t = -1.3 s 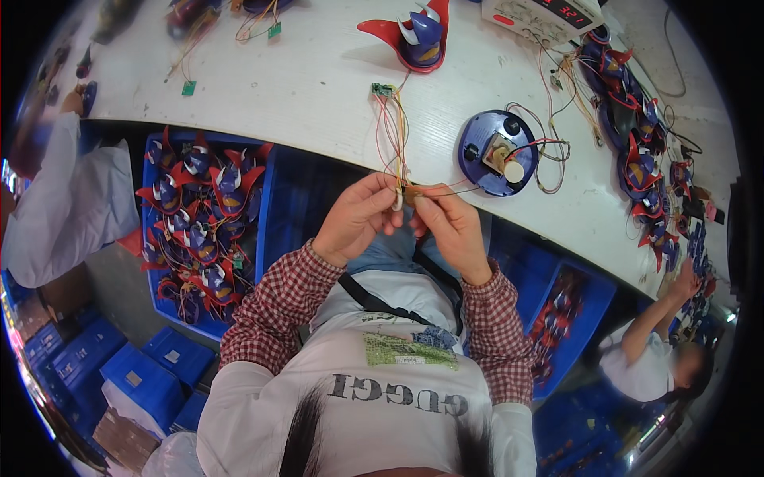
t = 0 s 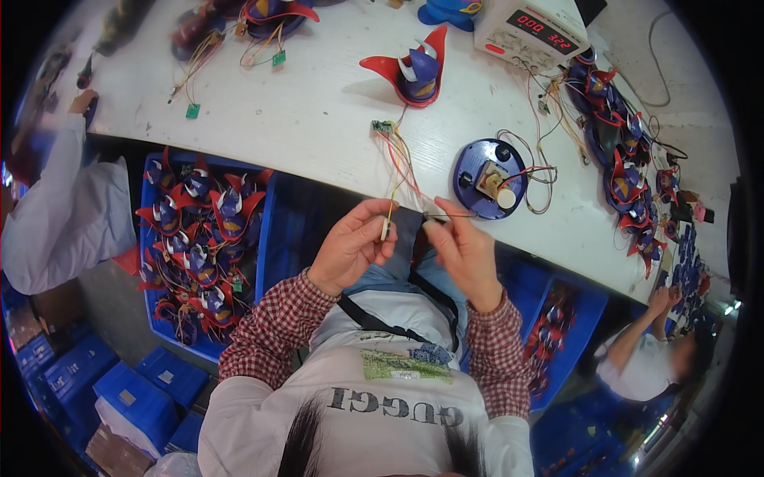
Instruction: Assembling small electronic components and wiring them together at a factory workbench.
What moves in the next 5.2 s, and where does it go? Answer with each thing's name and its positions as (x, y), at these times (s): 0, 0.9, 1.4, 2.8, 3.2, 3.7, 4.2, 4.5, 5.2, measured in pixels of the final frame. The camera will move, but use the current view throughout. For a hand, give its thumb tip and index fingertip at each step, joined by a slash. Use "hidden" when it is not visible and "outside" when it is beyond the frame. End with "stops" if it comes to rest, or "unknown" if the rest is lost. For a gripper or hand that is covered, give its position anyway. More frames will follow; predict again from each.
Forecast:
wire harness with small green circuit boards: (400, 171) (408, 171) (414, 172) (417, 167) (417, 167) (417, 167) (416, 177) (416, 175) (409, 178)
round blue toy base with motor: (491, 179) (491, 179) (491, 179) (492, 178) (497, 190) (506, 170) stops
left hand: (383, 223)/(397, 214) (373, 137)/(387, 121) (372, 136)/(380, 131) (468, 216)/(484, 143) (477, 226)/(496, 150) (420, 221)/(421, 188) (405, 234)/(403, 215) (410, 231)/(414, 214) (406, 244)/(410, 224)
right hand: (434, 230)/(435, 217) (414, 233)/(412, 229) (409, 231)/(407, 227) (481, 195)/(497, 183) (494, 193)/(502, 186) (501, 207)/(520, 185) (445, 220)/(446, 206) (449, 220)/(446, 207) (416, 240)/(420, 234)

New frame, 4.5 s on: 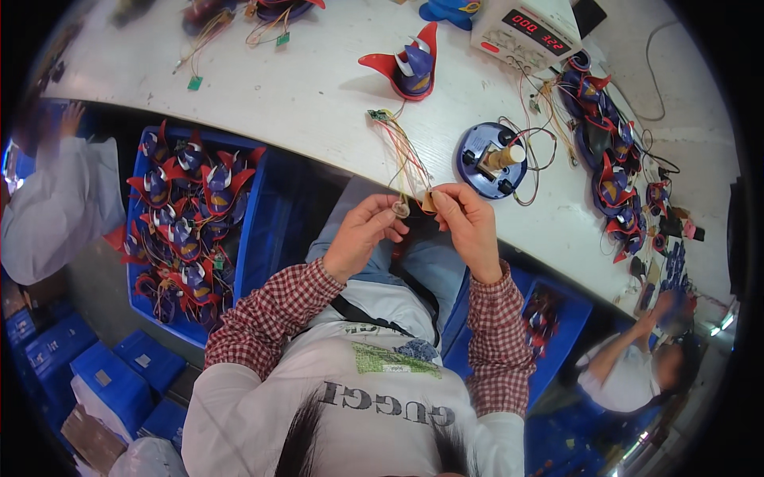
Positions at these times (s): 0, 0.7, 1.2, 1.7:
left hand: (395, 214)/(400, 199) (389, 225)/(394, 206) (370, 128)/(379, 111) (364, 118)/(366, 108)
right hand: (434, 205)/(431, 192) (400, 222)/(404, 216) (410, 209)/(406, 218) (416, 201)/(413, 209)

